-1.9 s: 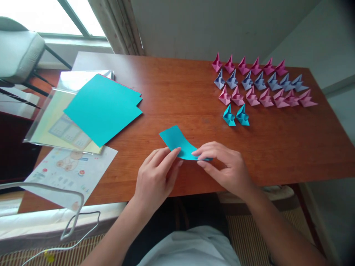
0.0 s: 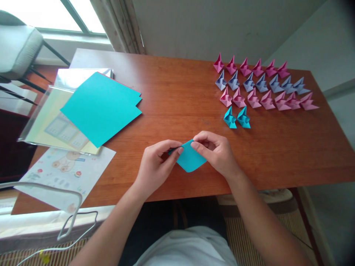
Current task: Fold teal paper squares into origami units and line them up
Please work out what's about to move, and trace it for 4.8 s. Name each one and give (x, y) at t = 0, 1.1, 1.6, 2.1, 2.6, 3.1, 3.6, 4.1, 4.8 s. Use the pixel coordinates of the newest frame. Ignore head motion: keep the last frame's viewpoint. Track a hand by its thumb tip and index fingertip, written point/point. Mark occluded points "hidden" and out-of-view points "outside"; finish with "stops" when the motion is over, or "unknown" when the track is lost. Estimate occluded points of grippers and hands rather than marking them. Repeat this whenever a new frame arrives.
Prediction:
folded teal paper sheet: (190, 157) (196, 140) (197, 131) (197, 146) (197, 146) (195, 146) stops
left hand: (184, 151)/(184, 151) (175, 142)/(174, 136) (195, 135)/(192, 136) (189, 142)/(188, 141) (192, 143)/(189, 143) (188, 141)/(185, 142) (185, 141)/(184, 144) (189, 147)/(191, 150) (189, 149)/(192, 153)
right hand: (191, 144)/(193, 146) (203, 137)/(204, 141) (191, 149)/(191, 146) (199, 142)/(200, 137) (199, 141)/(200, 140) (202, 137)/(202, 136) (209, 134)/(210, 124) (216, 141)/(201, 122) (215, 139)/(199, 118)

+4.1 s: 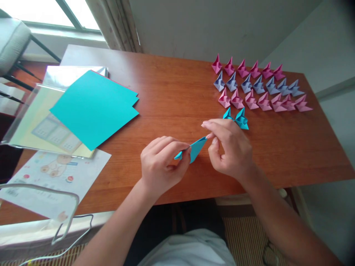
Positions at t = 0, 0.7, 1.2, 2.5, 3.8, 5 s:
folded teal paper sheet: (194, 149) (193, 148) (195, 149) (195, 150) (192, 148) (184, 141)
left hand: (188, 150)/(190, 153) (189, 152)/(192, 156) (187, 150)/(190, 154) (185, 143)/(184, 143) (181, 140)/(180, 142) (172, 133)/(170, 134)
right hand: (216, 144)/(202, 125) (214, 141)/(200, 121) (215, 128)/(208, 112) (205, 136)/(203, 137) (199, 135)/(199, 145) (193, 140)/(192, 144)

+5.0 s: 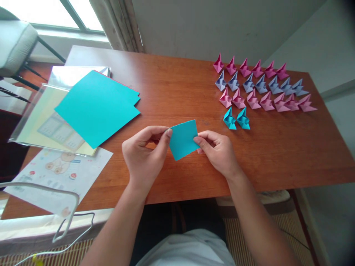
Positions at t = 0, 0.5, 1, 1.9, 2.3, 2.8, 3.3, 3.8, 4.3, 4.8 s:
folded teal paper sheet: (184, 140) (190, 144) (195, 153) (190, 146) (191, 145) (191, 146) (196, 155) (200, 149) stops
left hand: (173, 132)/(171, 133) (181, 135)/(178, 137) (190, 144)/(188, 148) (184, 138)/(182, 142) (185, 138)/(182, 142) (184, 138)/(183, 143) (192, 148)/(190, 150) (184, 134)/(188, 147) (188, 139)/(189, 146) (191, 143)/(192, 147)
right hand: (193, 139)/(192, 143) (210, 131)/(200, 138) (201, 135)/(200, 143) (199, 137)/(200, 145) (200, 137)/(198, 143) (202, 135)/(202, 147) (202, 135)/(200, 143) (213, 128)/(209, 140) stops

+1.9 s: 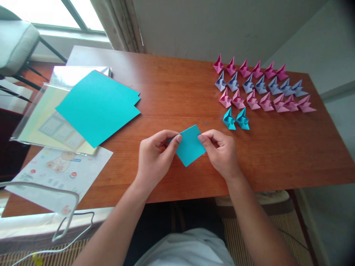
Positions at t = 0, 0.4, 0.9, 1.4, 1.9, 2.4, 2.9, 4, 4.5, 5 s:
folded teal paper sheet: (190, 146) (190, 145) (191, 145) (196, 154) (200, 149) (199, 149) (200, 151) (196, 156) (194, 159) (189, 155)
left hand: (183, 138)/(182, 142) (184, 138)/(182, 142) (184, 138)/(182, 142) (191, 147)/(190, 150) (183, 134)/(187, 147) (188, 139)/(188, 146) (190, 143)/(192, 147) (194, 147)/(192, 148) (186, 146)/(178, 162) (180, 145)/(174, 159)
right hand: (198, 137)/(199, 145) (199, 137)/(198, 143) (201, 135)/(202, 147) (201, 135)/(200, 143) (212, 128)/(208, 140) (211, 128)/(208, 140) (211, 128)/(207, 140) (202, 133)/(200, 143) (197, 137)/(194, 144) (200, 134)/(195, 135)

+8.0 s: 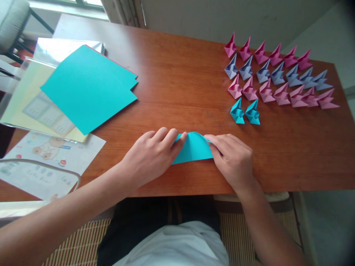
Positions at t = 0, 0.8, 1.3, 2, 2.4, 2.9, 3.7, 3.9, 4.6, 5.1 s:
left hand: (174, 147)/(185, 135) (176, 147)/(185, 136) (176, 147)/(185, 137) (176, 147)/(185, 136) (178, 158)/(187, 148) (179, 158)/(189, 148) (186, 174)/(192, 151) (186, 173)/(191, 151) stops
right hand: (211, 143)/(204, 138) (204, 160)/(194, 155) (203, 162)/(190, 158) (204, 163)/(190, 159) (204, 164)/(191, 157) (204, 164)/(192, 157) (191, 132)/(198, 134) (191, 132)/(198, 134) (218, 151)/(225, 154) (211, 147)/(213, 151)

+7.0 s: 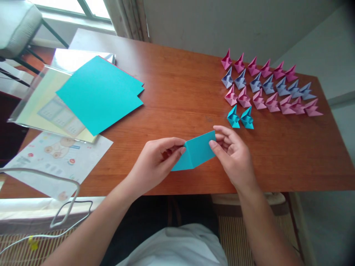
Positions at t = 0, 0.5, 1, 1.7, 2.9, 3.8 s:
left hand: (185, 150)/(187, 150) (180, 152)/(184, 141) (180, 150)/(184, 141) (181, 151)/(184, 142) (181, 154)/(186, 149) (183, 160)/(190, 152)
right hand: (211, 142)/(213, 128) (209, 140)/(209, 139) (208, 142)/(205, 141) (205, 161)/(193, 157) (204, 165)/(191, 161) (201, 139)/(197, 141)

